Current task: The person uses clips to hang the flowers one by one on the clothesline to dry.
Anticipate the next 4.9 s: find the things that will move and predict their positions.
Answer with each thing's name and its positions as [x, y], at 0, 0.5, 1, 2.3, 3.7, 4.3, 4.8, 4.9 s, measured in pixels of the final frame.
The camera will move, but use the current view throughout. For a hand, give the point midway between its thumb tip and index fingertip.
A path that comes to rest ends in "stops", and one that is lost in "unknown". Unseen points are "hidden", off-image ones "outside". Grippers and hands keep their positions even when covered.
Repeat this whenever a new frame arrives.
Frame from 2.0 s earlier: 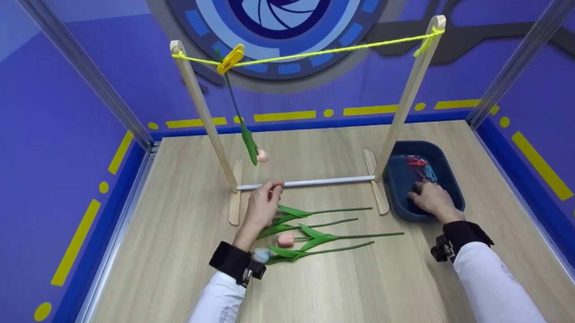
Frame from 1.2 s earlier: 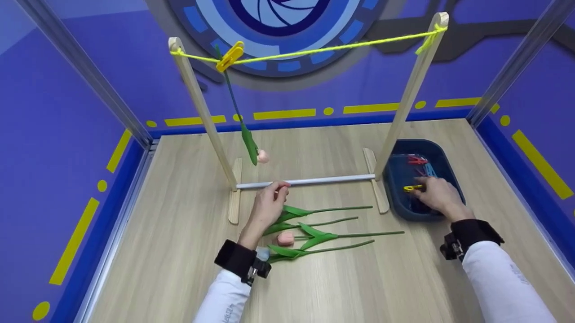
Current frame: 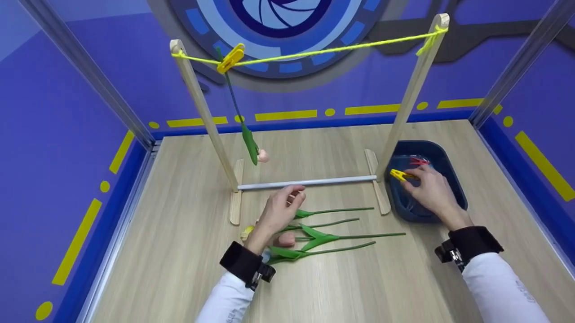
yellow clothespin: [402, 176] [365, 181] [333, 195] [323, 206] [326, 208] [327, 205] [333, 204] [335, 203]
left hand: [308, 194] [312, 198] [313, 197] [321, 207] [322, 210] [314, 206] [305, 207] [304, 207]
right hand: [405, 181] [369, 186] [338, 201] [326, 209] [328, 213] [335, 211] [342, 210] [344, 209]

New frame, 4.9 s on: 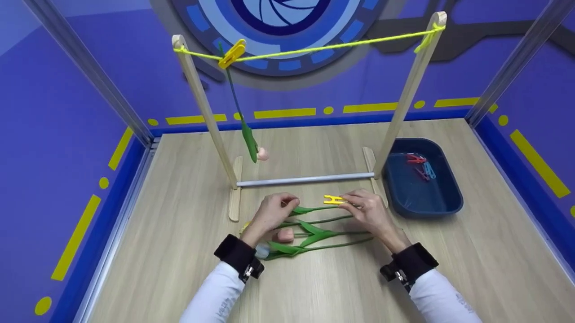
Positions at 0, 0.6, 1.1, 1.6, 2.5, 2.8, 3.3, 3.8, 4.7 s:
yellow clothespin: [333, 199] [343, 195] [346, 195] [344, 196] [340, 199] [339, 200] [339, 201] [338, 202] [334, 202]
pink tulip: [313, 209] [313, 209] [313, 209] [315, 210] [311, 194] [310, 187] [307, 176] [301, 165] [279, 142]
left hand: [303, 203] [305, 209] [306, 214] [304, 213] [303, 202] [303, 195] [304, 187] [299, 176] [280, 158]
right hand: [342, 205] [352, 203] [355, 203] [352, 204] [348, 207] [348, 208] [348, 208] [347, 209] [342, 209]

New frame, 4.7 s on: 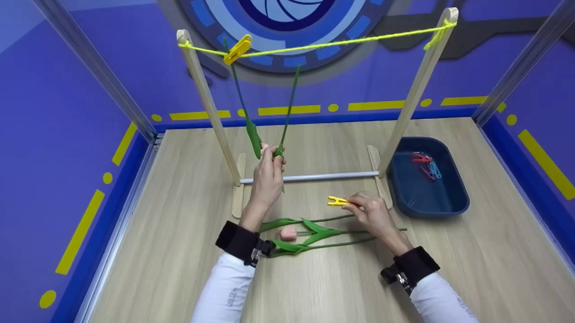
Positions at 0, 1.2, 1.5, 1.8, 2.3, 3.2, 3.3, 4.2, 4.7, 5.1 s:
yellow clothespin: [338, 201] [340, 200] [341, 190] [336, 174] [327, 147] [308, 92] [306, 86] [282, 46] [275, 55] [275, 60]
pink tulip: [283, 140] [271, 124] stops
left hand: [285, 156] [278, 140] stops
right hand: [346, 208] [349, 207] [349, 196] [346, 180] [337, 153] [319, 98] [317, 91] [293, 52] [284, 57] [283, 60]

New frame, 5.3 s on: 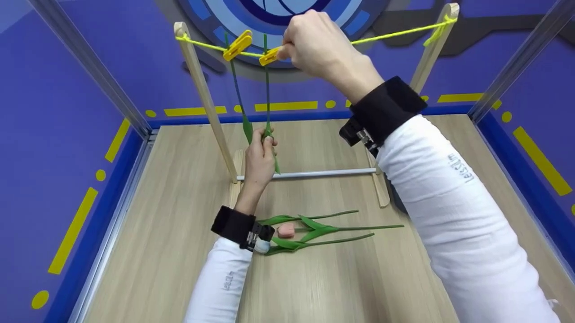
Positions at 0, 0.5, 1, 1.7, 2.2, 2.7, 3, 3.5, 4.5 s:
pink tulip: [269, 118] [269, 119] [271, 118] [274, 119] [277, 118] [278, 111] stops
left hand: [275, 136] [275, 136] [278, 137] [279, 138] [278, 146] [278, 158] [278, 164] [291, 178] [302, 188]
right hand: [282, 57] [283, 59] [294, 51] [320, 113] [337, 146] [351, 164] [370, 164] [401, 166] [415, 166]

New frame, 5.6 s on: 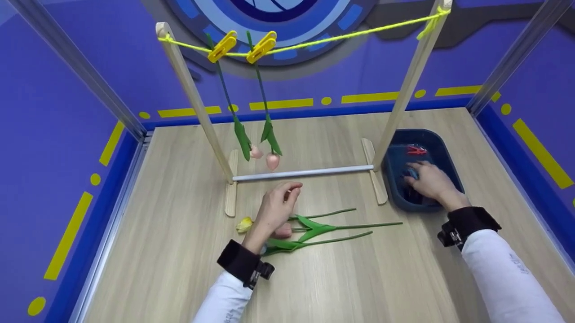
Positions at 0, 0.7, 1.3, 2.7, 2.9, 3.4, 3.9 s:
blue clothespin: [412, 172] [415, 174] [399, 157] [321, 192] [321, 195] stops
left hand: [304, 190] [312, 194] [313, 191] [319, 193] [319, 197] stops
right hand: [408, 174] [422, 181] [406, 163] [331, 196] [329, 199] stops

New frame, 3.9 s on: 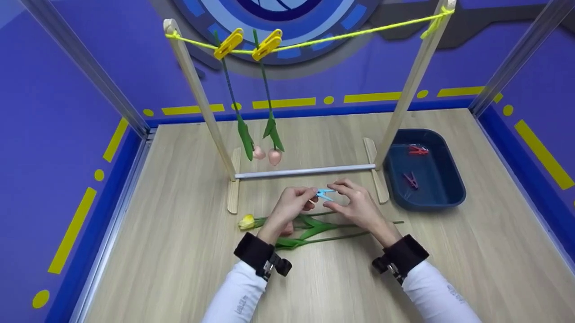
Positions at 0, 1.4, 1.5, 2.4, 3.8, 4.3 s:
blue clothespin: [324, 194] [324, 197] [324, 197] [325, 197] [341, 190] [341, 189]
left hand: [320, 196] [319, 201] [319, 201] [320, 200] [295, 211] [291, 212]
right hand: [329, 198] [329, 204] [329, 204] [333, 203] [350, 196] [349, 196]

